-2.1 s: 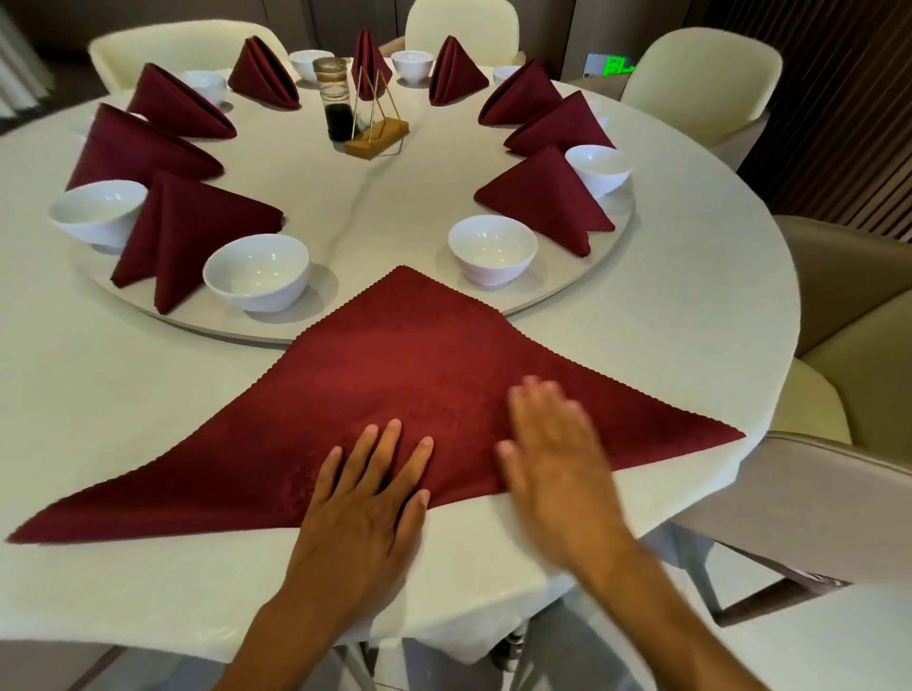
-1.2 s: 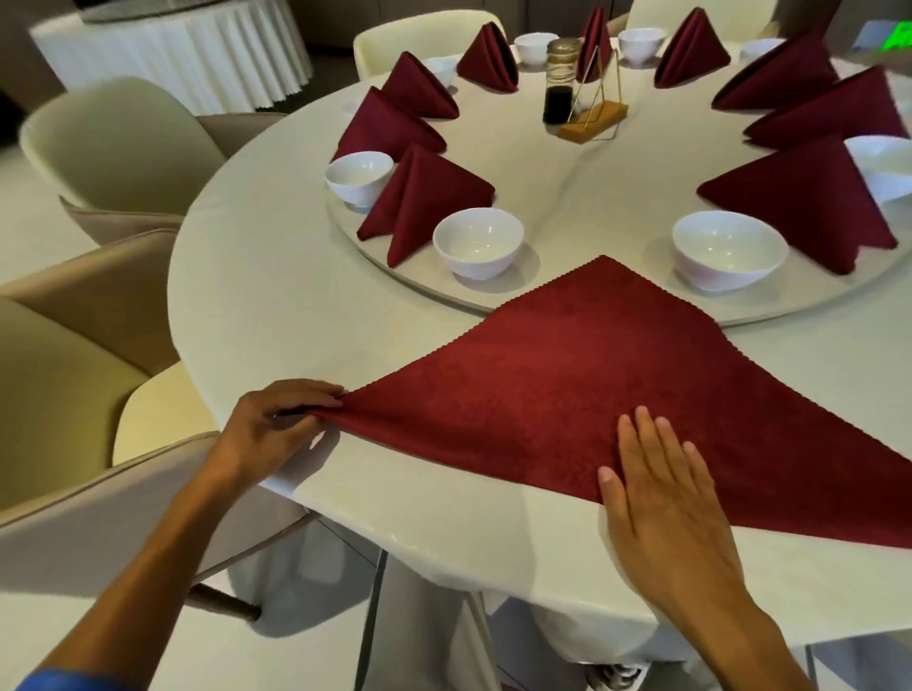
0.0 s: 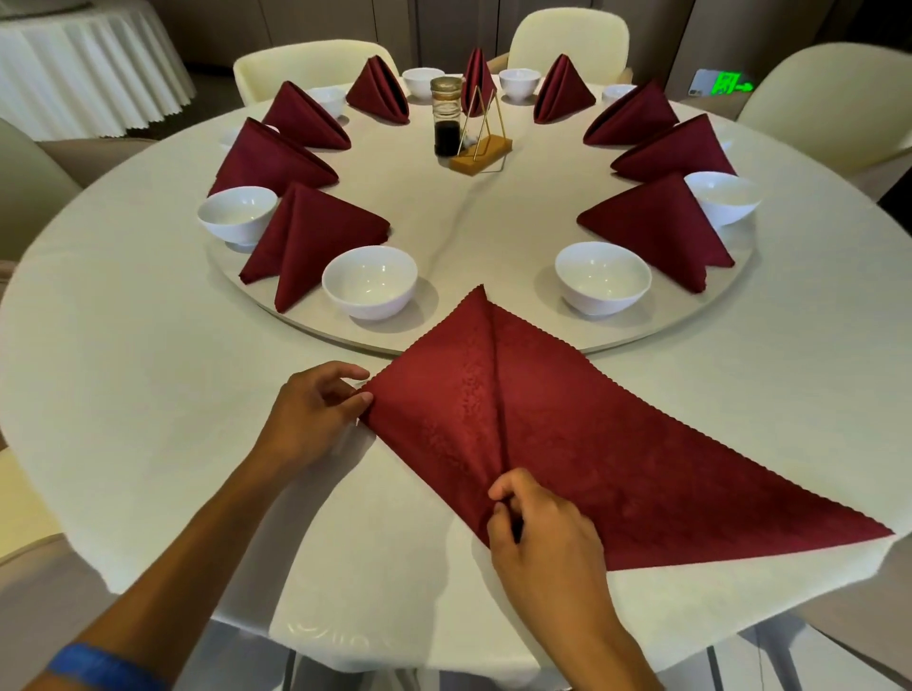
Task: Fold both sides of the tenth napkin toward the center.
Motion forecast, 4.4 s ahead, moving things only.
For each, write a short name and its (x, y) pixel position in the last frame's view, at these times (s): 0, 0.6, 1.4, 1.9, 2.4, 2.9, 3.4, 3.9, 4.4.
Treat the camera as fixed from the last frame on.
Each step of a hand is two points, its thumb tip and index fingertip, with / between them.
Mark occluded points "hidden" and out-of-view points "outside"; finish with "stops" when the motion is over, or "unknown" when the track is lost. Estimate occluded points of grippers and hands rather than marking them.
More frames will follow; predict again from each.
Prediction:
dark red cloth napkin: (542, 435) (545, 438) (535, 440) (540, 439) (535, 438) (507, 408) (485, 412) (495, 409) (495, 412)
left hand: (369, 395)/(372, 380) (390, 413)/(391, 401) (468, 511)/(452, 464) (495, 531)/(475, 463) (517, 556)/(479, 464) (523, 569)/(480, 455) (514, 534)/(512, 478) (518, 535)/(514, 486) (526, 542)/(520, 484)
right hand: (497, 513)/(488, 508) (501, 530)/(504, 503) (504, 533)/(503, 503) (514, 543)/(501, 509) (834, 508)/(803, 482) (551, 302)/(545, 271) (498, 315)/(490, 268) (537, 532)/(526, 483) (576, 482)/(555, 424)

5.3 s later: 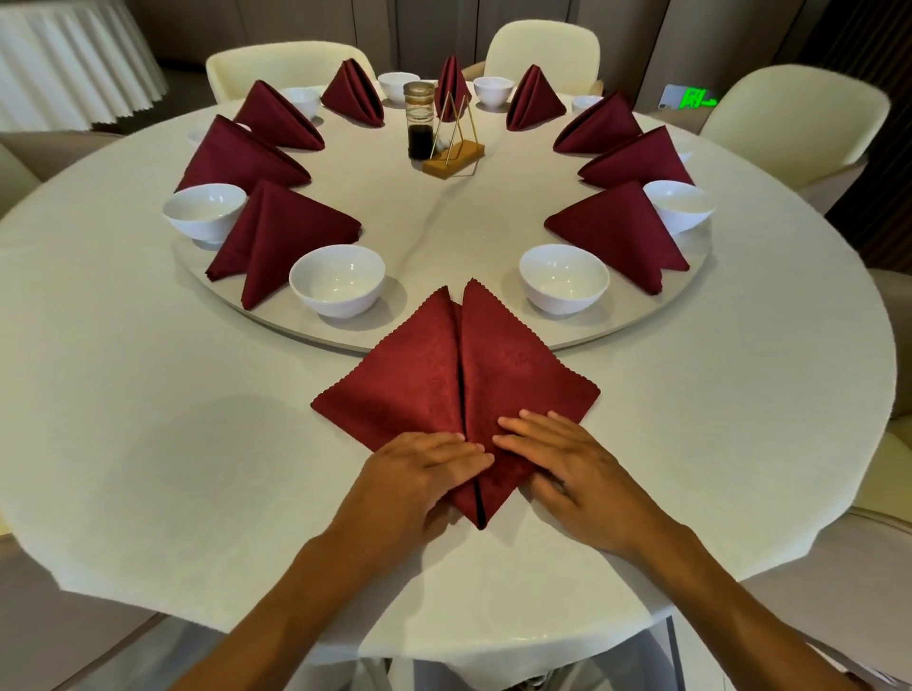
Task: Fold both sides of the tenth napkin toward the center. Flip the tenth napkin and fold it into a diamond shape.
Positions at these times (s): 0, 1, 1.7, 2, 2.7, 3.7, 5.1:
dark red cloth napkin: (462, 392) (481, 545) (481, 544) (478, 543) (480, 541) (477, 473) (483, 528)
left hand: (456, 498)/(488, 460) (418, 452)/(431, 422) (460, 408)/(462, 393) (387, 499)/(398, 448) (487, 461)/(490, 405) (429, 378)/(425, 371) (462, 623)/(480, 573)
right hand: (533, 471)/(495, 439) (553, 452)/(535, 434) (493, 404)/(490, 384) (495, 461)/(497, 405) (499, 462)/(503, 404) (518, 374)/(520, 366) (560, 556)/(539, 548)

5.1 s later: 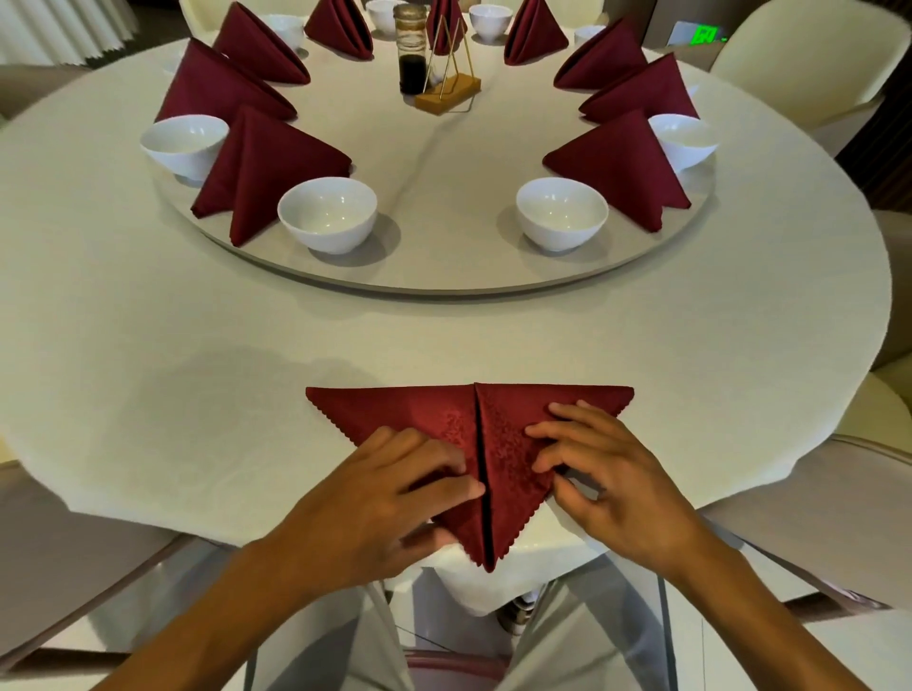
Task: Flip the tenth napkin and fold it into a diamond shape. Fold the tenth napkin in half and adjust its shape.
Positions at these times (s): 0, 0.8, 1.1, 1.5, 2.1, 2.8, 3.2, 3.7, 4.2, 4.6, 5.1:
dark red cloth napkin: (477, 449) (480, 441) (483, 442) (473, 400) (473, 404) (482, 397) (481, 396) (481, 383) (491, 392) stops
left hand: (457, 533)/(475, 487) (500, 504)/(500, 441) (499, 498)/(490, 433) (502, 440)/(490, 389) (389, 414)/(378, 359) (479, 375)/(484, 360) (483, 362)/(497, 359) (481, 344)/(518, 323) (477, 339)/(481, 339) (434, 434)/(443, 396) (415, 440)/(412, 434)
right hand: (551, 475)/(531, 468) (516, 497)/(498, 464) (547, 450)/(532, 385) (498, 436)/(497, 376) (474, 482)/(489, 429) (461, 490)/(487, 437) (459, 488)/(486, 436) (475, 422)/(518, 351) (513, 347)/(508, 325) (556, 417)/(553, 372) (585, 425)/(568, 409)

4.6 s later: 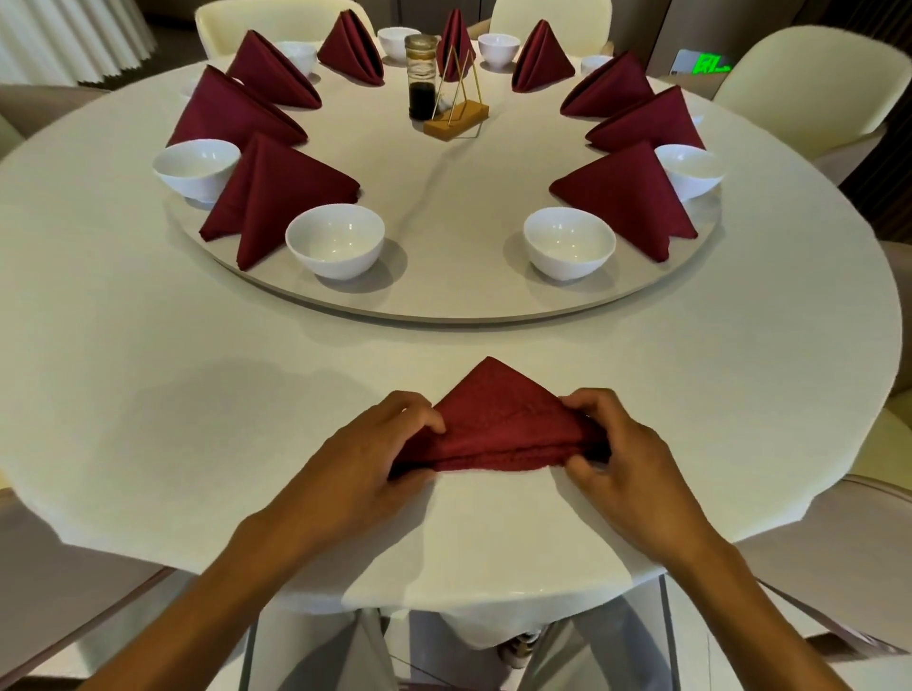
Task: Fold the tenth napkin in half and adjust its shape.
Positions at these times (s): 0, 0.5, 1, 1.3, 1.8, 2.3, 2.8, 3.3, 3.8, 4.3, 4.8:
dark red cloth napkin: (496, 425) (491, 424) (508, 428) (498, 428) (486, 432) (487, 425) (483, 388) (488, 439) (472, 442) (481, 434) (512, 293)
left hand: (438, 471)/(448, 432) (419, 476)/(415, 469) (493, 425)/(491, 380) (489, 426)/(489, 384) (434, 446)/(441, 402) (461, 424)/(458, 404) (519, 429)/(523, 388) (459, 426)/(469, 394) (450, 423)/(457, 385) (442, 420)/(445, 380) (477, 313)/(459, 264)
right hand: (564, 454)/(561, 408) (593, 463)/(575, 444) (592, 459)/(578, 435) (491, 415)/(499, 366) (479, 408)/(495, 355) (531, 437)/(550, 382) (518, 376)/(499, 359) (527, 391)/(497, 391) (503, 425)/(498, 377) (492, 403)/(501, 394) (503, 262)/(522, 268)

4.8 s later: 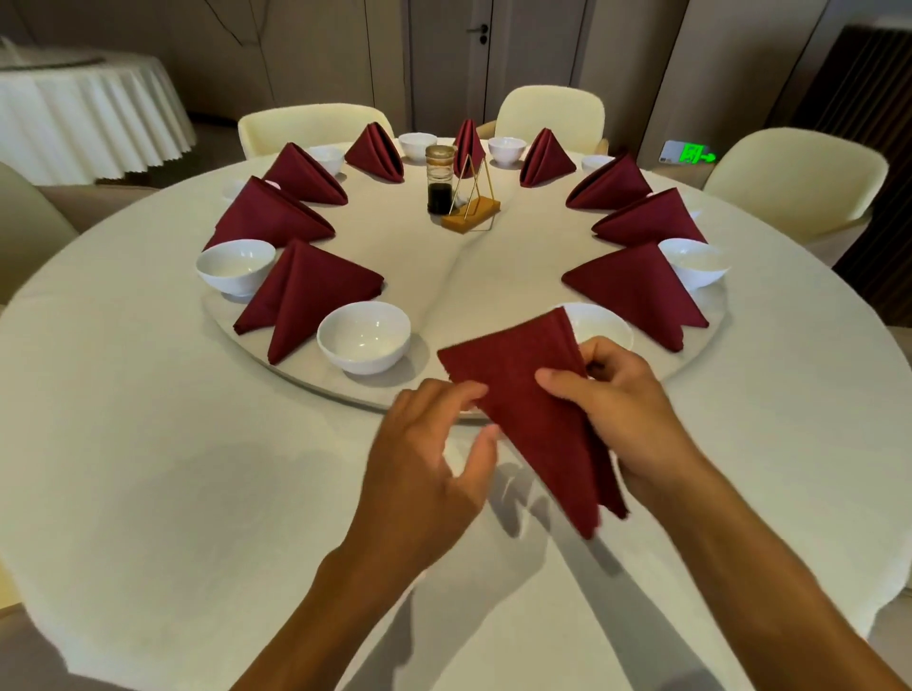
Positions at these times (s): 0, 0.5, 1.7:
dark red cloth napkin: (542, 402) (478, 354) (483, 333)
left hand: (511, 427)/(491, 374) (489, 377)/(476, 357) (464, 389)/(435, 379)
right hand: (532, 372)/(551, 377) (481, 350)/(496, 358) (513, 379)/(528, 375)

